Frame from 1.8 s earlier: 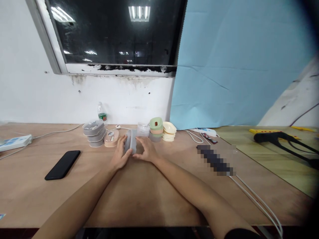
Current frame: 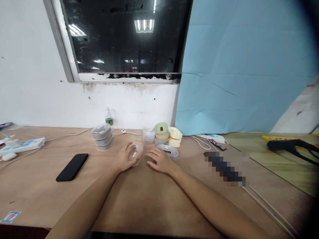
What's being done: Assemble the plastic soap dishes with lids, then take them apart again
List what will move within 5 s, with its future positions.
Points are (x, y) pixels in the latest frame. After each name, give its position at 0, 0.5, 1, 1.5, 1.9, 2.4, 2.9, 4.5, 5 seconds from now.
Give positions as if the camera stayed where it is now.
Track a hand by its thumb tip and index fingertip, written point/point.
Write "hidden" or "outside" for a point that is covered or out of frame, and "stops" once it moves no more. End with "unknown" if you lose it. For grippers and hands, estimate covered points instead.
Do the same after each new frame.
peach slotted soap dish: (136, 152) (136, 155) (135, 154) (136, 149) (138, 150) (129, 145) (129, 144) (137, 146) (143, 161)
clear soap dish lid: (137, 147) (139, 141) (147, 130) stops
cream soap dish tray: hidden hidden hidden hidden (139, 154) (136, 157) (137, 154) (175, 131) (176, 131)
left hand: (137, 158)/(136, 147) (134, 152)/(133, 140) (140, 158)/(134, 146) (137, 153)/(136, 147) (132, 147)/(138, 150) (122, 142)/(131, 141) (120, 141)/(128, 142) (132, 147)/(134, 152) (147, 170)/(147, 154)
right hand: (149, 162)/(146, 155) (135, 158)/(133, 150) (147, 130)/(145, 128) (146, 147)/(145, 137) (147, 150)/(145, 143) (148, 153)/(145, 153) (148, 155)/(144, 152) (183, 128)/(181, 128) (148, 172)/(143, 161)

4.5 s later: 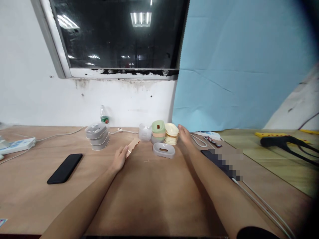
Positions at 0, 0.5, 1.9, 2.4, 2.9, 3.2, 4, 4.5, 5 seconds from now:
peach slotted soap dish: (132, 146) (135, 167) (160, 149) (161, 150) (160, 154) stops
gray slotted soap dish: (96, 131) (96, 131) (106, 129) (143, 163) (138, 161) (138, 163) (137, 166) (141, 163) (138, 156)
clear soap dish lid: (96, 127) (96, 127) (105, 125) (144, 158) (138, 156) (138, 157) (132, 135) (145, 126) (145, 127)
cream soap dish tray: hidden hidden hidden hidden hidden hidden (129, 172) (134, 172) (138, 171)
left hand: (128, 147)/(130, 152) (143, 170)/(143, 153) (110, 137)/(98, 127) (139, 174)/(139, 153) (134, 169)/(135, 152) (134, 168)/(135, 153) (130, 151)/(130, 145) (138, 177)/(138, 153) (137, 168)/(134, 148)
right hand: (180, 126)/(178, 126) (144, 172)/(139, 160) (159, 152)/(158, 148) (160, 151)/(160, 146) (145, 167)/(143, 153) (146, 167)/(142, 155) (129, 149)/(130, 149) (144, 125)/(144, 122) (146, 162)/(144, 150)

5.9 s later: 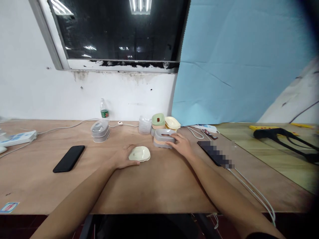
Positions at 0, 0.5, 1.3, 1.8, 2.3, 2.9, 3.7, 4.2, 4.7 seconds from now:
cream soap dish tray: (140, 154) (140, 154) (142, 150) (188, 120) (180, 114) (172, 121) stops
gray slotted soap dish: (100, 129) (100, 129) (100, 129) (102, 127) (101, 129) (101, 130) (137, 154) (134, 157) (134, 157)
clear soap dish lid: (99, 125) (99, 125) (99, 125) (102, 124) (101, 125) (100, 127) (137, 150) (134, 147) (132, 141)
left hand: (138, 164)/(138, 147) (138, 166)/(138, 147) (138, 159)/(139, 144) (111, 134)/(102, 125) unknown
right hand: (168, 141)/(169, 136) (167, 141)/(171, 134) (155, 153)/(151, 146) (191, 128)/(192, 128) (179, 125)/(179, 120) (176, 128)/(176, 126) (142, 160)/(139, 148) (144, 154)/(142, 145) (144, 153)/(140, 147)

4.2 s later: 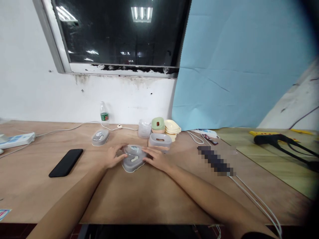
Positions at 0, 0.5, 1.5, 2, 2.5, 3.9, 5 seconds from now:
gray slotted soap dish: (133, 163) (133, 163) (133, 153) (134, 151) (126, 143) (132, 152) (161, 136)
clear soap dish lid: (133, 152) (131, 146) (145, 123) stops
cream soap dish tray: hidden hidden (135, 159) (134, 155) (141, 148) (172, 123) (173, 126)
left hand: (127, 155)/(128, 145) (123, 143)/(123, 139) (132, 157)/(132, 146) (128, 149)/(132, 150) (120, 141)/(127, 144) (131, 159)/(133, 151) (162, 144)/(161, 134)
right hand: (144, 159)/(141, 150) (143, 159)/(139, 152) (145, 149)/(143, 144) (147, 151)/(146, 152) (155, 144)/(153, 140) (175, 125)/(176, 122) (170, 142)/(171, 135)

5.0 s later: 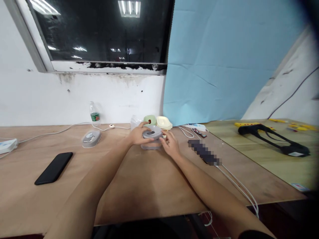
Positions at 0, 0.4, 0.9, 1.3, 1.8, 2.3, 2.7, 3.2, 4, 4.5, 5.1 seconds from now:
gray slotted soap dish: (91, 139) (91, 139) (94, 138) (98, 138) (115, 141) (111, 146) (111, 146) (114, 143) (127, 142) (127, 144) (106, 135)
clear soap dish lid: (91, 135) (91, 135) (94, 135) (98, 135) (115, 137) (113, 129) (122, 127) (135, 116) (136, 120) stops
left hand: (153, 141)/(152, 131) (148, 138)/(145, 128) (101, 136)/(94, 131) (101, 141)/(98, 137) (119, 146)/(114, 138) (104, 136)/(109, 134) (120, 144)/(121, 135) (118, 146)/(111, 138) (125, 146)/(123, 138) (128, 153)/(122, 135) (108, 141)/(104, 132)
right hand: (161, 138)/(161, 131) (161, 139)/(160, 135) (161, 140)/(161, 135) (154, 147)/(152, 147) (152, 150)/(149, 150) (132, 151)/(128, 145) (122, 134)/(119, 131) (133, 113)/(138, 109) (126, 154)/(128, 151) (130, 154)/(131, 155) (130, 152)/(130, 153)

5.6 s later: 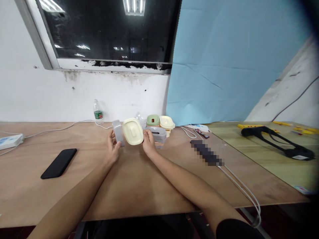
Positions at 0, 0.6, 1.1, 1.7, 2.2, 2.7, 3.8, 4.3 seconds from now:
gray slotted soap dish: (118, 133) (127, 140) (128, 141) (131, 141) (129, 141) (150, 131) (155, 131) (155, 131)
cream soap dish tray: (133, 131) (175, 113) (165, 117) (166, 121) (170, 135) (170, 136) (173, 137) (173, 137)
left hand: (119, 141)/(113, 130) (129, 150)/(123, 134) (129, 151)/(123, 134) (130, 152)/(125, 136) (131, 151)/(126, 137) (147, 138)/(145, 129) (132, 149)/(130, 145) (133, 151)/(131, 145)
right hand: (145, 130)/(142, 134) (181, 113)/(180, 113) (172, 116)/(171, 117) (171, 118)/(175, 117) (172, 129)/(173, 128) (175, 130)/(174, 131) (145, 157)/(143, 157) (143, 157)/(142, 155)

